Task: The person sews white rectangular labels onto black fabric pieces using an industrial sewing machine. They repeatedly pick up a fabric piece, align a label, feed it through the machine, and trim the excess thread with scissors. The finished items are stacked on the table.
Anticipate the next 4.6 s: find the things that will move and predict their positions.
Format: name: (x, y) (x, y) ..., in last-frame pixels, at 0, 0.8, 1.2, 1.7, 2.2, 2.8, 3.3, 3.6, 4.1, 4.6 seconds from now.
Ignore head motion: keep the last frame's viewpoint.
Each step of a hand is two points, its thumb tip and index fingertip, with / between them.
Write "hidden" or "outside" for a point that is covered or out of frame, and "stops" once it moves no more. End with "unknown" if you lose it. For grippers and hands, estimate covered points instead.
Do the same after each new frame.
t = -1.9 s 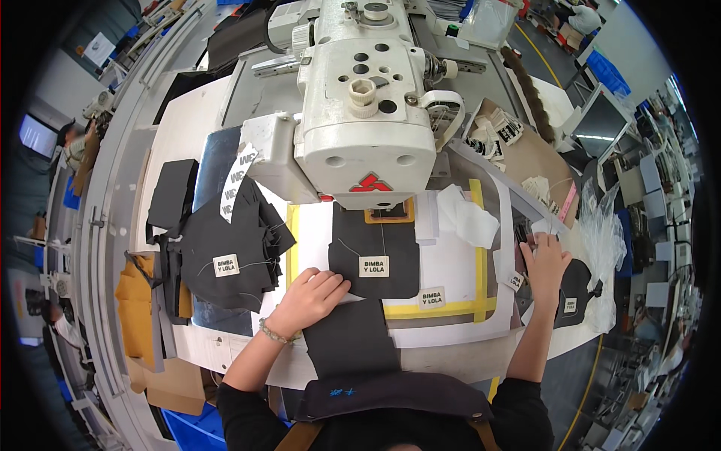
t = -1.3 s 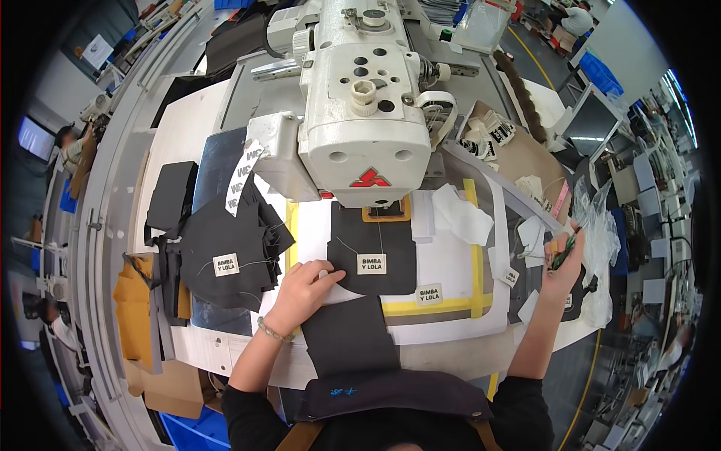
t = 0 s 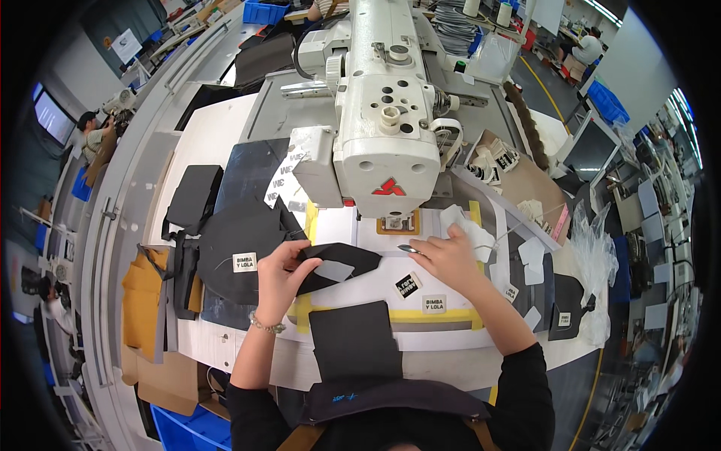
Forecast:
black fabric piece with sewn label: (336, 265) (247, 256) stops
thread snips: (410, 249) (528, 250) (522, 250) (523, 257) stops
small white backing patch: hidden hidden hidden (486, 277) (398, 276) (402, 248) (393, 241) (396, 243) hidden hidden
left hand: (315, 258)/(307, 246) (205, 281)/(202, 285) (250, 269)/(245, 270) (335, 281)/(331, 278) (391, 286)/(389, 268) (390, 276)/(399, 262) (378, 263)/(384, 234) (383, 274)/(387, 249) (412, 267)/(405, 227) (416, 268)/(407, 227)
right hand: (411, 257)/(414, 243) (522, 249)/(531, 239) (512, 256)/(520, 243) (483, 280)/(489, 276) (403, 285)/(410, 281) (413, 255)/(410, 249) (404, 260)/(406, 236) (403, 257)/(406, 232) (405, 256)/(410, 243) (404, 258)/(410, 245)

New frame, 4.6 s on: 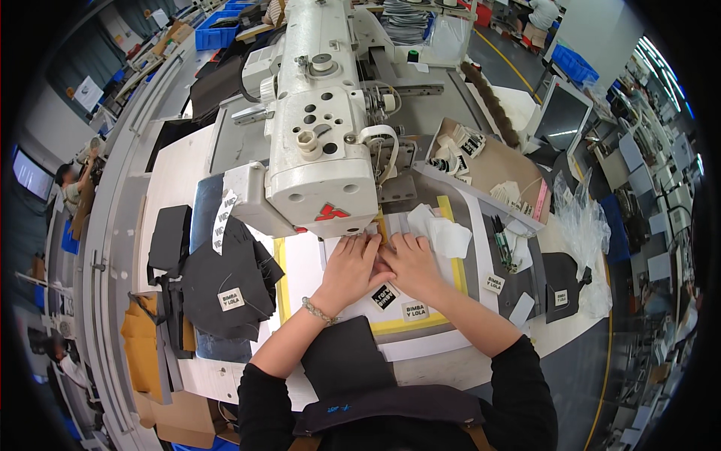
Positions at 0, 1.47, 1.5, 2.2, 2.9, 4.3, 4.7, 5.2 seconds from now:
plain black fabric piece: (347, 357) (350, 359) (351, 359) (396, 292) (413, 292) (363, 236) stops
left hand: (393, 276)/(377, 236) (348, 333)/(348, 329) (347, 333)/(348, 330) (394, 344)/(404, 332) (375, 334)/(381, 325) (335, 274)/(331, 259) (335, 276)/(330, 267) (333, 275)/(330, 271)
right hand: (380, 267)/(384, 253) (411, 320)/(414, 316) (413, 321)/(415, 316) (424, 310)/(432, 264) (441, 311)/(442, 264) (400, 266)/(393, 250) (402, 265)/(394, 249) (408, 268)/(398, 255)

